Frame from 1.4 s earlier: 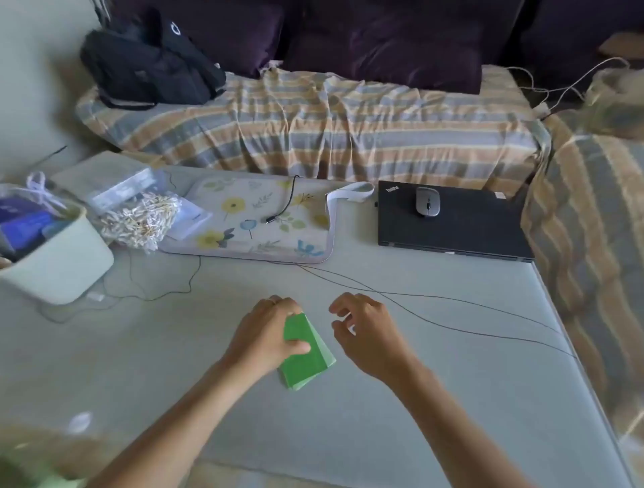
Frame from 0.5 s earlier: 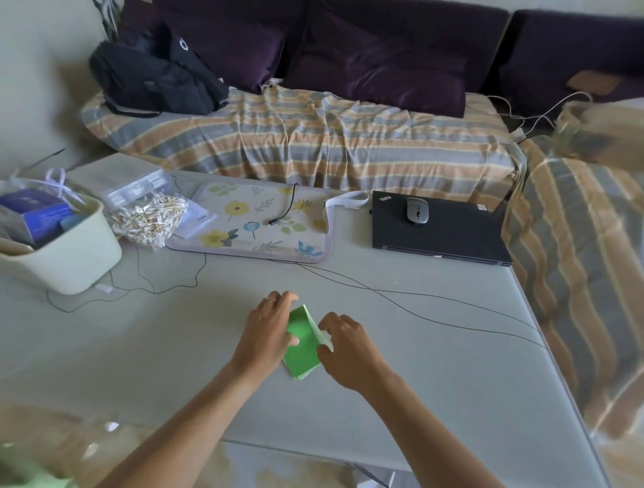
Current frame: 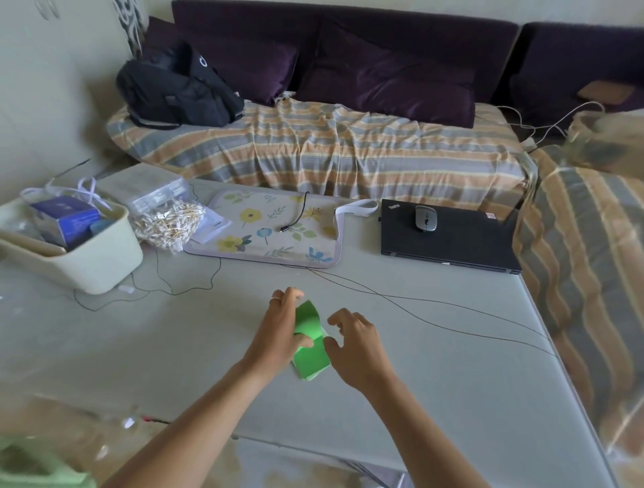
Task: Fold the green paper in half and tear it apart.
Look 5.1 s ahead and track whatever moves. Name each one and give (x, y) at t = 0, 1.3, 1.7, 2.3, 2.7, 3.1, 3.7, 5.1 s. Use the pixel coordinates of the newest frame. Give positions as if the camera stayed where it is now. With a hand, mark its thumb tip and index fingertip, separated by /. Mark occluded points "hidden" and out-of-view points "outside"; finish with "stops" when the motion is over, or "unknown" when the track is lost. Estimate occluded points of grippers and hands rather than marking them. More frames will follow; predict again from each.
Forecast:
green paper sheet: (307, 324) (325, 335) (318, 331) (321, 325) (331, 338) (335, 331) (337, 329) (339, 324)
left hand: (310, 344)/(303, 301) (309, 306)/(308, 306) (307, 315)/(311, 288) (324, 305)/(324, 306) (332, 321)/(339, 311) (333, 311)/(341, 305) (336, 305)/(345, 298) (338, 306)/(345, 292)
right hand: (328, 335)/(330, 315) (341, 325)/(338, 322) (341, 315)/(339, 313) (334, 329)/(329, 318) (338, 309)/(335, 318) (348, 306)/(345, 315) (347, 302)/(346, 306) (355, 291)/(348, 302)

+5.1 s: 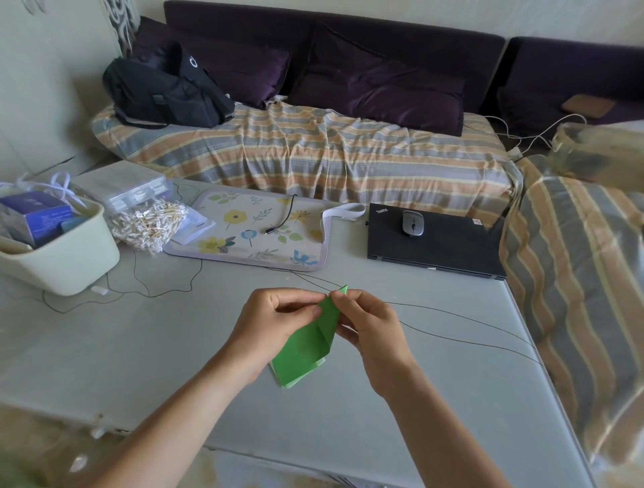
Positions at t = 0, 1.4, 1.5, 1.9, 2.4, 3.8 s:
green paper sheet: (319, 328) (318, 326) (318, 323) (312, 331) (305, 334) (324, 341)
left hand: (319, 309)/(325, 294) (318, 304)/(320, 291) (315, 302)/(316, 290) (317, 300)/(316, 295) (306, 287)/(306, 291) (307, 306)/(307, 306)
right hand: (336, 294)/(329, 305) (333, 301)/(329, 306) (331, 300)/(325, 306) (321, 314)/(321, 320) (314, 317)/(312, 326) (325, 314)/(325, 321)

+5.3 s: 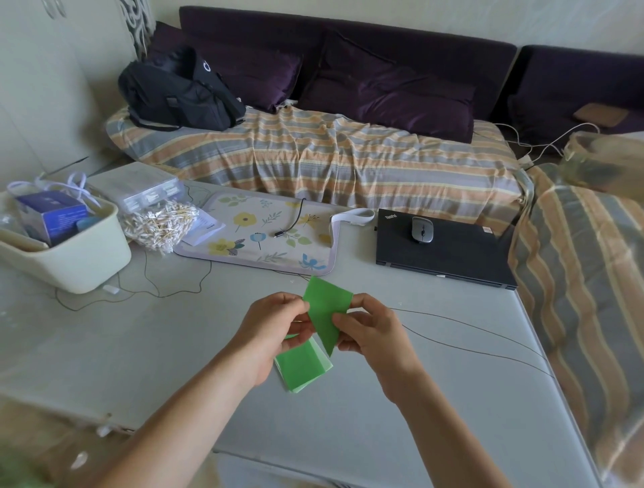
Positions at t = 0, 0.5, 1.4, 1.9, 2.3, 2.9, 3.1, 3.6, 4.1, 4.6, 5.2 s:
green paper sheet: (326, 309) (327, 318) (325, 330) (333, 339) (330, 335) (329, 332) (333, 326) (332, 326) (329, 334) (334, 344) (333, 334)
left hand: (306, 306)/(309, 308) (303, 280)/(311, 302) (315, 297)/(317, 307) (325, 306)/(328, 311) (320, 302)/(324, 308) (322, 309)/(318, 304) (320, 311)/(311, 310) (325, 311)/(328, 310) (334, 320)/(325, 314) (336, 326)/(335, 321) (323, 324)/(329, 331)
right hand: (337, 320)/(336, 314) (352, 324)/(328, 311) (331, 316)/(325, 326) (331, 312)/(331, 326) (331, 310)/(328, 324) (337, 318)/(332, 323) (342, 315)/(337, 319) (340, 314)/(335, 318) (338, 318)/(334, 322) (337, 314)/(335, 315) (341, 310)/(338, 314)

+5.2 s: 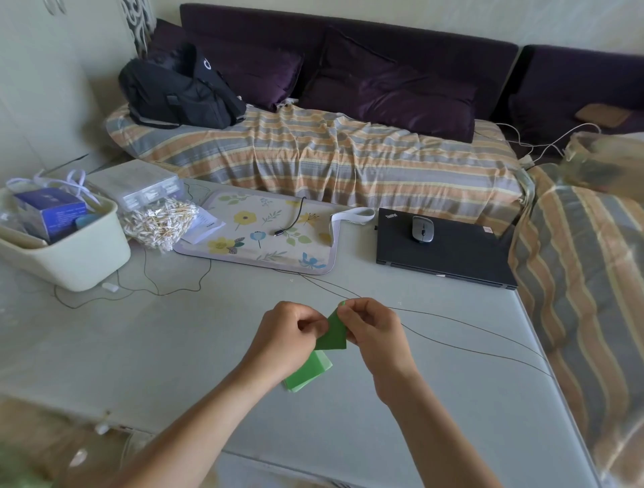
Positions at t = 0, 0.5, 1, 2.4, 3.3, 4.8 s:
green paper sheet: (333, 333) (333, 333) (337, 336) (333, 324) (326, 343) (316, 337)
left hand: (323, 322)/(329, 330) (322, 319)/(328, 328) (331, 322)/(335, 331) (307, 330)/(334, 306) (322, 314)/(321, 319) (314, 312)/(317, 309)
right hand: (341, 308)/(338, 312) (334, 312)/(332, 314) (347, 303)/(336, 322) (342, 308)/(338, 320) (341, 324)/(340, 324) (324, 326)/(322, 332)

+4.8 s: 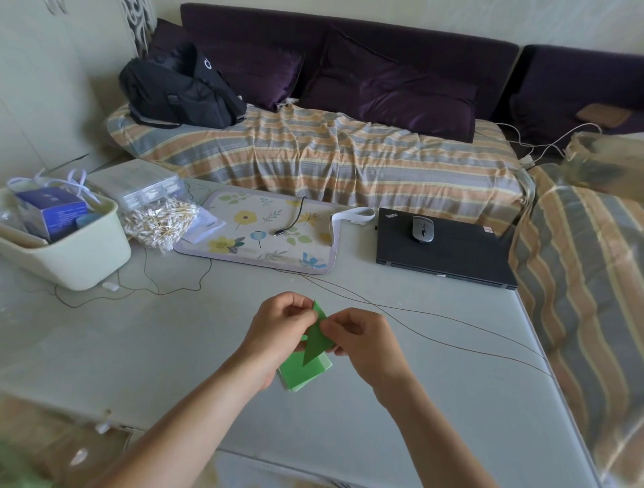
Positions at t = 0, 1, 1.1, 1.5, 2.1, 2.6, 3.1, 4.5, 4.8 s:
green paper sheet: (316, 336) (317, 337) (322, 339) (318, 324) (331, 323) (326, 343) (322, 339) (325, 338) (320, 349)
left hand: (314, 312)/(317, 308) (312, 304)/(314, 312) (314, 310)/(315, 315) (314, 316)/(315, 322) (319, 328)/(318, 335) (327, 322)/(324, 327) (322, 320)/(322, 326) (321, 324)/(315, 328) (324, 330)/(321, 333)
right hand: (324, 325)/(322, 332) (328, 325)/(323, 331) (333, 323)/(328, 329) (333, 321)/(327, 325) (339, 317)/(336, 319) (334, 318)/(332, 323) (337, 320)/(334, 322) (335, 324)/(333, 328) (330, 334)/(327, 335)

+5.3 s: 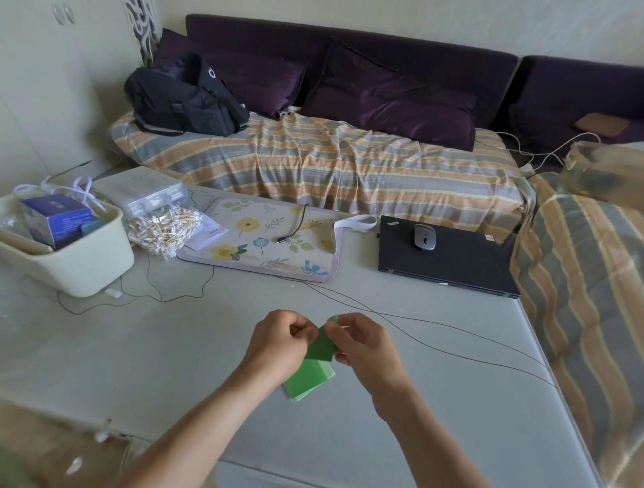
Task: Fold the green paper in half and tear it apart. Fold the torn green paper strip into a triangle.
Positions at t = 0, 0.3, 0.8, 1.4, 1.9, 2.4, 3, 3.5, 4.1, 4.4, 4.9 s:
green paper sheet: (322, 345) (328, 344) (328, 365) (331, 363) (318, 331) (313, 320) (310, 317) (304, 308) stops
left hand: (311, 328)/(316, 334) (313, 339)/(314, 352) (314, 334)/(317, 336) (326, 340)/(323, 343) (317, 343)/(316, 343) (309, 326)/(306, 328) (284, 327)/(292, 325) (307, 379)/(289, 333) (302, 382)/(288, 337) (298, 384)/(289, 336) (302, 394)/(291, 335)
right hand: (329, 327)/(327, 331) (337, 334)/(331, 337) (329, 336)/(326, 343) (335, 338)/(332, 345) (328, 345)/(327, 349) (334, 337)/(332, 347) (338, 331)/(332, 341) (324, 331)/(317, 339) (325, 343)/(314, 338) (322, 359)/(313, 349) (318, 354)/(316, 359)

